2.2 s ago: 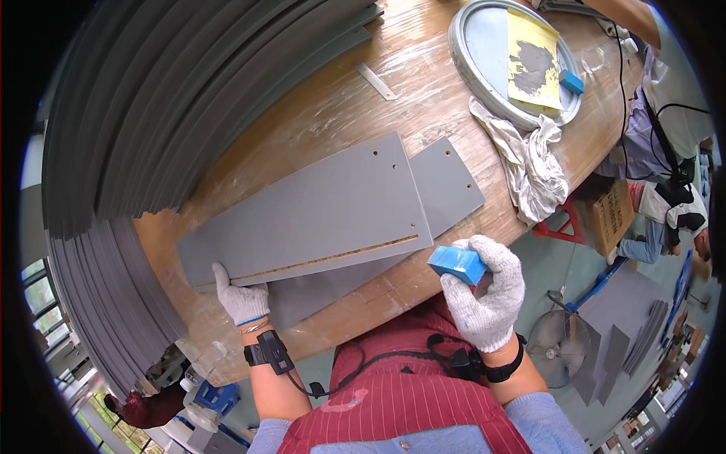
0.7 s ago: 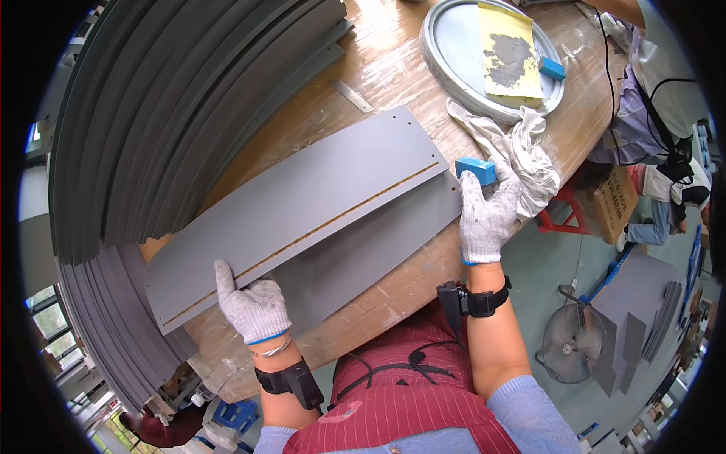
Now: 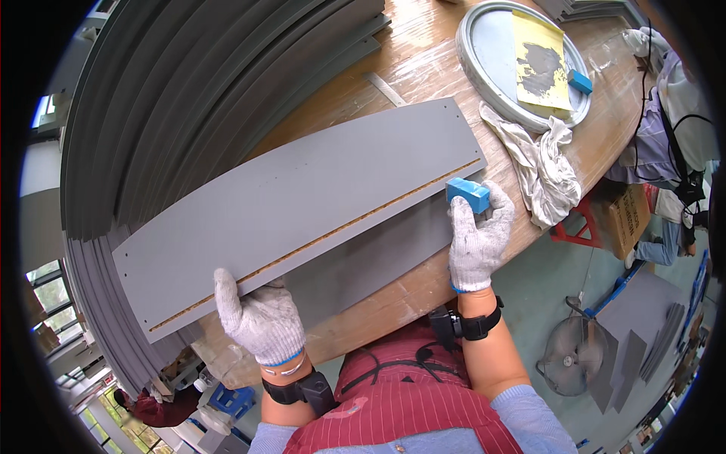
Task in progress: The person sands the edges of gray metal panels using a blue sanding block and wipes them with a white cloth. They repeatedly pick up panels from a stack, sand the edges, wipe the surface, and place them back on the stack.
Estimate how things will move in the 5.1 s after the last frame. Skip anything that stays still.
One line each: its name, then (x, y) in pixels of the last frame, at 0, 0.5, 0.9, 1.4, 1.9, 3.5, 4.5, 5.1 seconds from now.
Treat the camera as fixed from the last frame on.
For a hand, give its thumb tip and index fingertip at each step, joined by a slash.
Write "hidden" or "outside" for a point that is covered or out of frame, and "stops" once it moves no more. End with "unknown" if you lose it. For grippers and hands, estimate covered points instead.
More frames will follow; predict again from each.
gray panel with groove: (301, 207) (283, 240) (260, 268) (254, 284) (247, 298) (176, 275) (149, 280) (186, 318)
blue sanding block: (467, 194) (435, 219) (378, 279) (233, 388) (272, 360) (210, 367) (157, 369) (117, 262)
left hand: (217, 271)/(226, 255) (193, 360)/(213, 295) (162, 319)/(196, 291) (227, 320)/(217, 290) (188, 313)/(211, 298) (195, 314)/(182, 289) (208, 347)/(175, 297) (219, 371)/(197, 318)
right hand: (453, 203)/(480, 186) (422, 232)/(455, 205) (369, 290)/(395, 260) (244, 387)/(218, 389) (271, 358)/(260, 357) (226, 423)/(177, 290) (174, 371)/(138, 362) (114, 273)/(104, 235)

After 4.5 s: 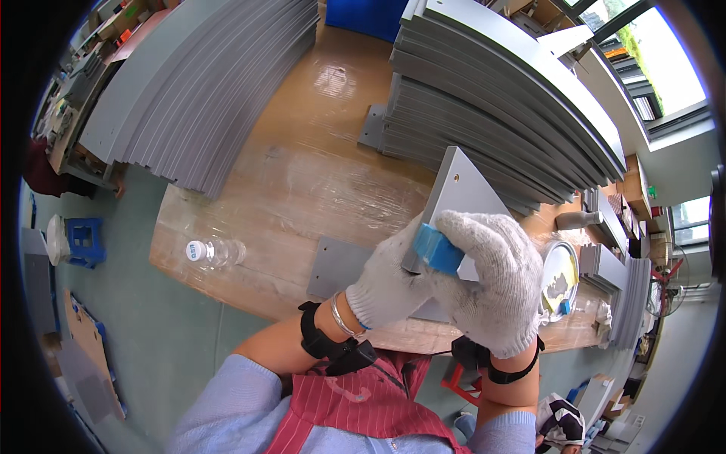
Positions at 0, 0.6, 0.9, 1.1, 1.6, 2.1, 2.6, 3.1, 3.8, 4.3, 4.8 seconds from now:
gray panel with groove: (476, 199) (467, 246) (491, 274) (442, 263) (494, 267) (486, 263) (426, 251) (421, 248) (424, 273) (442, 272) (417, 274)
blue sanding block: (438, 250) (495, 168) (458, 177) (467, 207) (439, 225) (454, 226) (532, 243) (538, 255) (527, 271) (397, 230) (513, 260)
left hand: (449, 274)/(440, 215) (416, 295)/(422, 240) (409, 280)/(414, 238) (403, 277)/(407, 238) (400, 276)/(403, 239) (377, 265)/(374, 224) (327, 243)/(317, 198) (319, 234)/(309, 195) (326, 253)/(316, 228) (341, 256)/(340, 237) (313, 248)/(310, 221)
right hand: (435, 267)/(443, 224) (496, 170)/(509, 150) (456, 183)/(484, 161) (452, 214)/(491, 181) (428, 236)/(470, 201) (446, 236)/(481, 210) (529, 244)/(540, 240) (542, 255)/(539, 253) (526, 272)/(536, 267) (395, 239)/(416, 218) (509, 262)/(524, 256)

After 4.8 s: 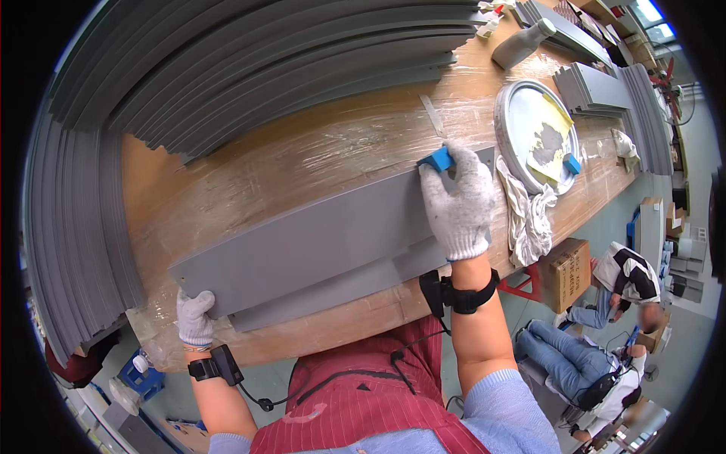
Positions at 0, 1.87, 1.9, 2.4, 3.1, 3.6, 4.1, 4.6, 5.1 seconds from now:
gray panel with groove: (346, 236) (334, 215) (334, 216) (339, 213) (336, 221) (295, 264) (287, 274) (333, 236) (343, 221)
blue sanding block: (436, 161) (507, 215) (507, 212) (490, 217) (340, 292) (273, 346) (247, 374) (475, 253) (549, 164)
left hand: (211, 294)/(200, 268) (186, 273)/(193, 265) (186, 272)/(193, 265) (187, 274)/(192, 265) (179, 270)/(195, 260) (188, 290)/(213, 279) (199, 293)/(223, 283) (185, 283)/(207, 270) (182, 285)/(193, 266)
right hand: (430, 167)/(449, 146) (495, 216)/(515, 209) (496, 215)/(516, 208) (477, 220)/(498, 213) (340, 294)/(364, 275) (272, 347)/(272, 341) (250, 372)/(238, 372) (464, 251)/(490, 241) (543, 168)/(554, 157)

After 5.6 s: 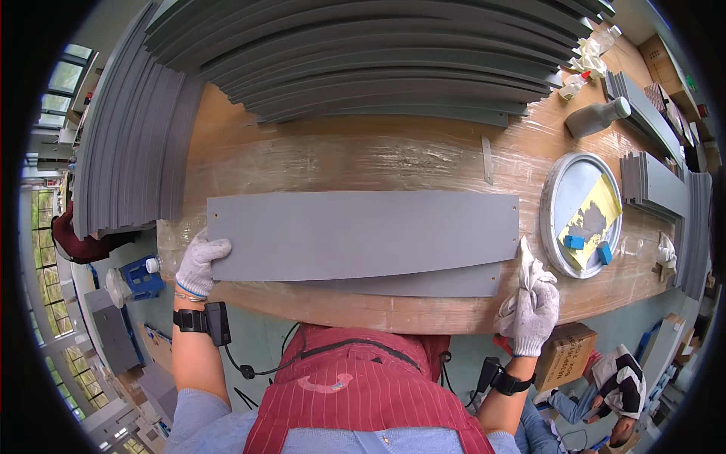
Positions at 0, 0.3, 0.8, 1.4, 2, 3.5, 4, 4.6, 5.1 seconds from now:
gray panel with groove: (369, 235) (395, 234) (326, 232) (331, 236) (368, 241) (106, 284) (93, 142) (159, 95) (118, 119)
white cloth: (526, 278) (307, 221) (499, 208) (200, 226) (517, 253) hidden hidden (472, 284) (472, 284)
left hand: (226, 245)/(235, 223) (226, 254)/(232, 227) (181, 228)/(230, 213) (187, 230)/(216, 211) (232, 249)/(247, 222) (110, 325)/(97, 291) (60, 243)/(57, 229) (86, 210)/(89, 195) (84, 216)/(85, 201)
right hand: (520, 292)/(528, 279) (332, 260)/(324, 226) (483, 215)/(499, 188) (224, 267)/(209, 240) (517, 256)/(526, 241) unknown

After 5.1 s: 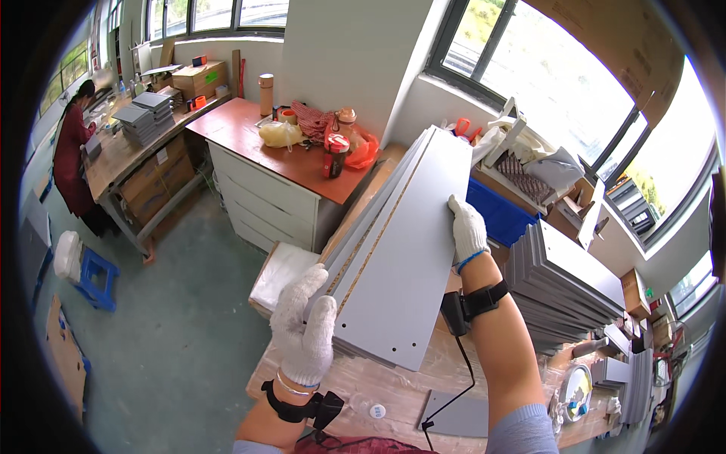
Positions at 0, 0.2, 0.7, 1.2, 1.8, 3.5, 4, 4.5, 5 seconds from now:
gray panel with groove: (408, 233) (396, 229) (385, 224) (387, 199) (387, 199) hidden hidden hidden hidden
thin metal scraper blade: (543, 369) (543, 369) (543, 369) (543, 369) (543, 369) (543, 369) (544, 364) (495, 413) (504, 419)
left hand: (321, 301)/(317, 274) (300, 291)/(307, 271) (274, 277)/(290, 263) (288, 364)/(289, 329) (389, 411)/(378, 396) (391, 421)/(386, 396) (392, 420)/(385, 397) (400, 416)/(393, 393) (405, 417)/(400, 395)
right hand: (451, 198)/(443, 203) (433, 239)/(430, 222) (407, 270)/(424, 254) (463, 392)/(467, 376) (549, 423)/(551, 418) (561, 401)/(560, 402) (541, 368)/(542, 366) (490, 424)/(497, 413) (498, 427)/(505, 418)

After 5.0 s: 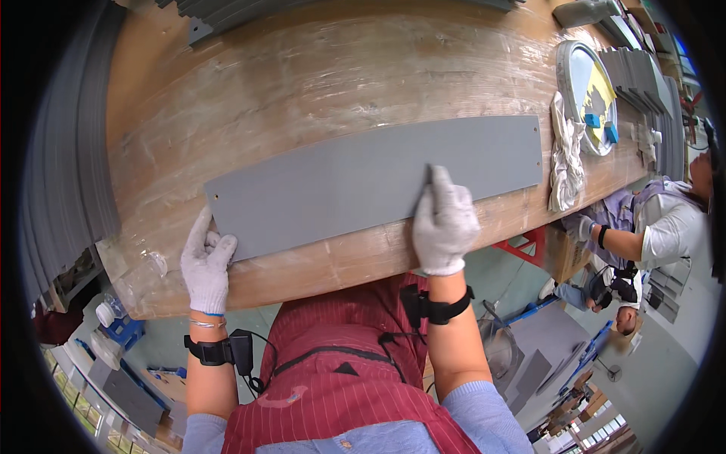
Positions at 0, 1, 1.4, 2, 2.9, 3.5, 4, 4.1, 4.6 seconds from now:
thin metal scraper blade: (429, 173) (326, 157) (252, 190) (213, 186) (211, 204) (221, 238) (234, 229) (241, 268) (247, 260)
left hand: (230, 240)/(210, 209) (240, 237)/(222, 209) (201, 258)/(196, 241) (235, 264)/(217, 249) (250, 260)/(236, 259) (249, 257)/(236, 258) (233, 264)/(227, 259) stops
right hand: (434, 190)/(437, 166) (345, 172)/(341, 150) (277, 203)/(263, 181) (243, 198)/(226, 180) (245, 207)/(223, 192) (250, 227)/(226, 216) (274, 232)/(248, 221) (279, 261)/(253, 256) (284, 260)/(260, 253)

